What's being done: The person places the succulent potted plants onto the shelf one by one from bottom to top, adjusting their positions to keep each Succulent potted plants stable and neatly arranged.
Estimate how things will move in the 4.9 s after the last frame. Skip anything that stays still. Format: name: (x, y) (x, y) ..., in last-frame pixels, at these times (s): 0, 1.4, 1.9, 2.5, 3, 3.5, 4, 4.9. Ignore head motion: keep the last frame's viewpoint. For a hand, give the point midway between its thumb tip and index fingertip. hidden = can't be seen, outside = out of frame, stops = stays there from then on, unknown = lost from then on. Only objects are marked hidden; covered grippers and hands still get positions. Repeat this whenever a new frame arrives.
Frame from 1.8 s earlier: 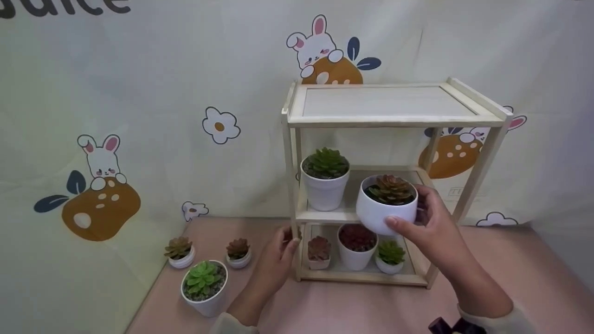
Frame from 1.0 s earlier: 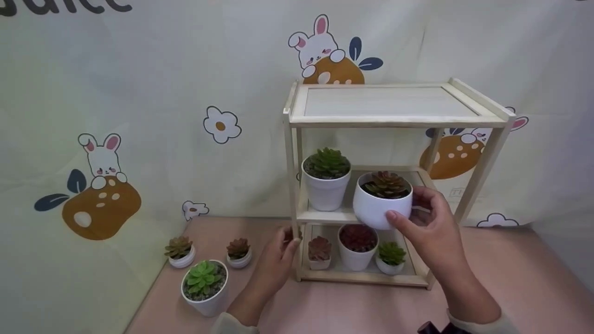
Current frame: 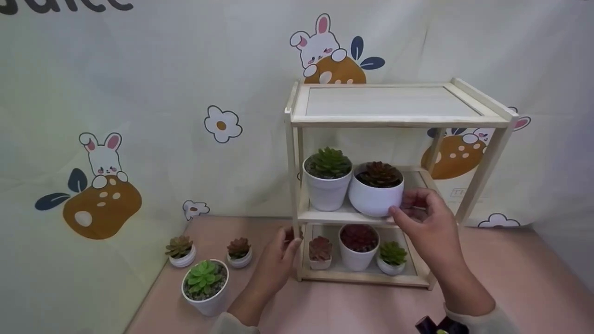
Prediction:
right hand: (393, 204) (392, 207) (393, 209) (418, 217) (448, 230) (455, 234) (445, 238) (440, 247)

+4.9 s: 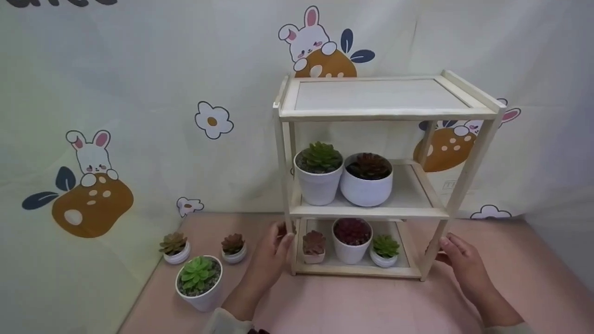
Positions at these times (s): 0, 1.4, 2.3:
left hand: (289, 230) (261, 233) (231, 239)

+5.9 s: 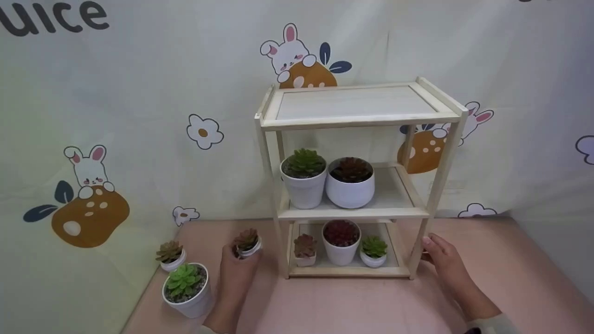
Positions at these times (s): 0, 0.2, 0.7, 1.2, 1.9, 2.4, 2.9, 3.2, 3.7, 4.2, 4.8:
pink-green succulent in small ribbed pot: hidden (248, 241) (249, 237) (256, 233) (277, 236) (304, 236) (329, 231) (344, 228) (363, 222) (371, 220) (381, 217)

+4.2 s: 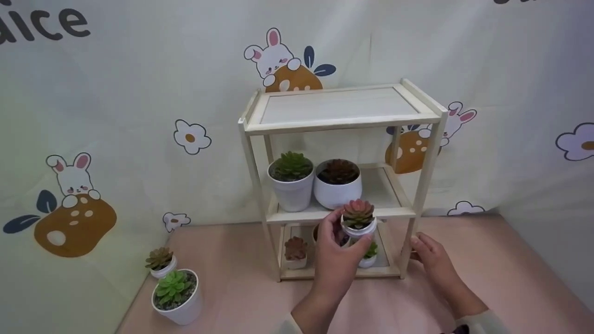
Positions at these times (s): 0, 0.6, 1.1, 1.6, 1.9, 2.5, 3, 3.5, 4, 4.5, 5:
pink-green succulent in small ribbed pot: (358, 221) (368, 218) (375, 216) (376, 211) (376, 209) (376, 206) (378, 203) (380, 199) (381, 196) (381, 193) (381, 191)
left hand: (355, 222) (366, 219) (371, 220) (373, 216) (372, 215) (371, 214) (373, 212) stops

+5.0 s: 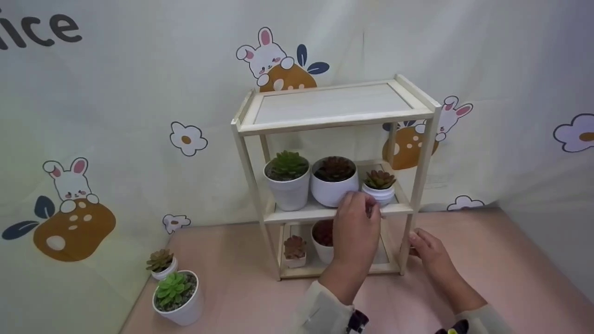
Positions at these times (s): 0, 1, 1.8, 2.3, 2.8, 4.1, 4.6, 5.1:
left hand: (374, 208) (370, 214) (339, 226) (308, 237) (267, 248) (169, 280) (167, 283) (174, 290)

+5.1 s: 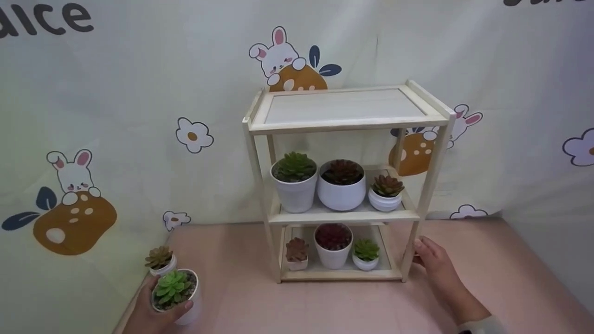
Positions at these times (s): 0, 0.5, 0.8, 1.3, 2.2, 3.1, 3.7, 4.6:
bright green succulent in tapered white pot: (176, 296) (176, 296) (176, 296) (177, 295) (179, 294) (181, 286) (187, 284) (189, 278)
left hand: (173, 288) (171, 299) (174, 301) (176, 301) (177, 300) (181, 286) (186, 286) (188, 281)

